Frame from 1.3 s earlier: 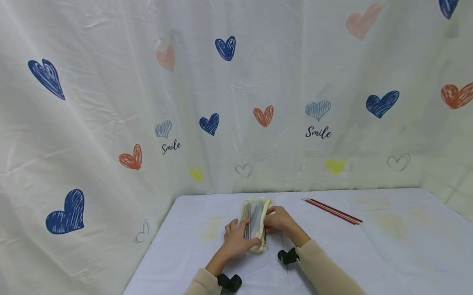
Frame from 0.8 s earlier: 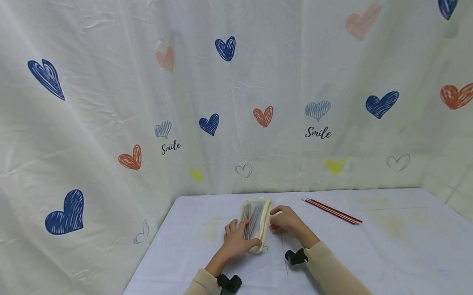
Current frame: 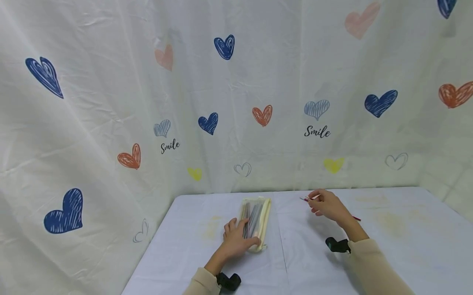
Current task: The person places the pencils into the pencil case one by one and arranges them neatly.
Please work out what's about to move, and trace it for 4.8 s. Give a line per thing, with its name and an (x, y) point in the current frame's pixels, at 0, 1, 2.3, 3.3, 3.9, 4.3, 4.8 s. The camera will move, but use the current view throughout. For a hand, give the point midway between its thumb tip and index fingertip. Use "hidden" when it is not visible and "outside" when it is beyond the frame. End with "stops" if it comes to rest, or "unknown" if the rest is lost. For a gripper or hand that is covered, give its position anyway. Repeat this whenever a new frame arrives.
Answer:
red pencil: (305, 200) (305, 200) (319, 214) (312, 205) (310, 203) (308, 206) (302, 212)
right hand: (315, 202) (338, 208) (334, 216) (325, 209) (321, 207) (319, 207) (314, 209)

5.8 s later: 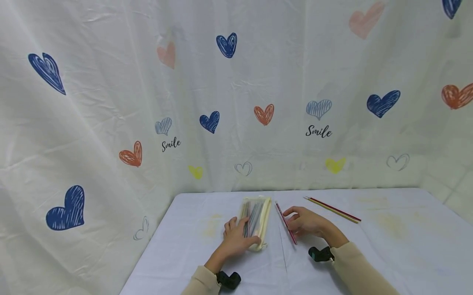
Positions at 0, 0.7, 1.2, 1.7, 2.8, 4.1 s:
red pencil: (286, 224) (276, 225) (273, 224) (267, 229) hidden hidden
right hand: (292, 223) (281, 224) (277, 221) (270, 221) (271, 221) (303, 205)

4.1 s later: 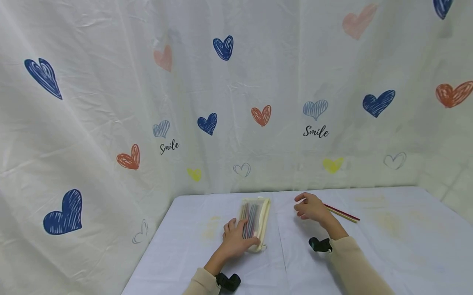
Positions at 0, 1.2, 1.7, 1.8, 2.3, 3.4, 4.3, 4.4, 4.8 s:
yellow pencil: (338, 214) (324, 212) (324, 214) (323, 214) (319, 212) (308, 211) (301, 215) (301, 216) (296, 219)
right hand: (302, 205) (336, 213) (334, 216) (334, 215) (327, 212) (315, 210) (308, 214) (307, 214) (303, 217)

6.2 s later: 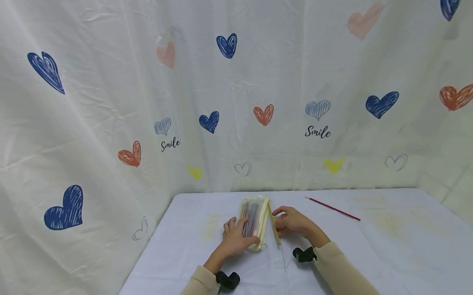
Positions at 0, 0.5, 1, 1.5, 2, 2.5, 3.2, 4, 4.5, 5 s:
yellow pencil: (274, 225) (269, 226) (263, 227) hidden hidden hidden hidden hidden hidden hidden
right hand: (279, 222) (274, 222) (271, 222) (271, 222) (277, 216) (301, 204) (330, 202) (344, 207) (345, 213) (341, 212)

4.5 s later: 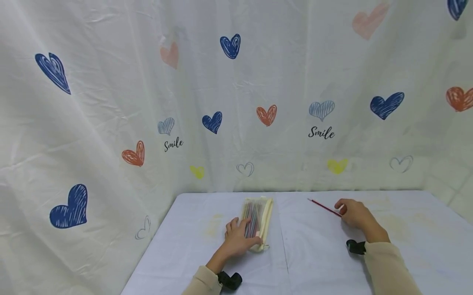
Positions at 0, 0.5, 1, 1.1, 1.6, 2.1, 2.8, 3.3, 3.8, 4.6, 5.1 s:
dark red pencil: (334, 212) (335, 211) (332, 210) (330, 210) (321, 213) (313, 215) (297, 220) (288, 226) (281, 228) (271, 227) (266, 231)
right hand: (348, 214) (344, 214) (337, 209) (336, 208) (327, 209) (320, 213) (304, 219) (293, 224) (286, 225) (277, 224) (273, 224)

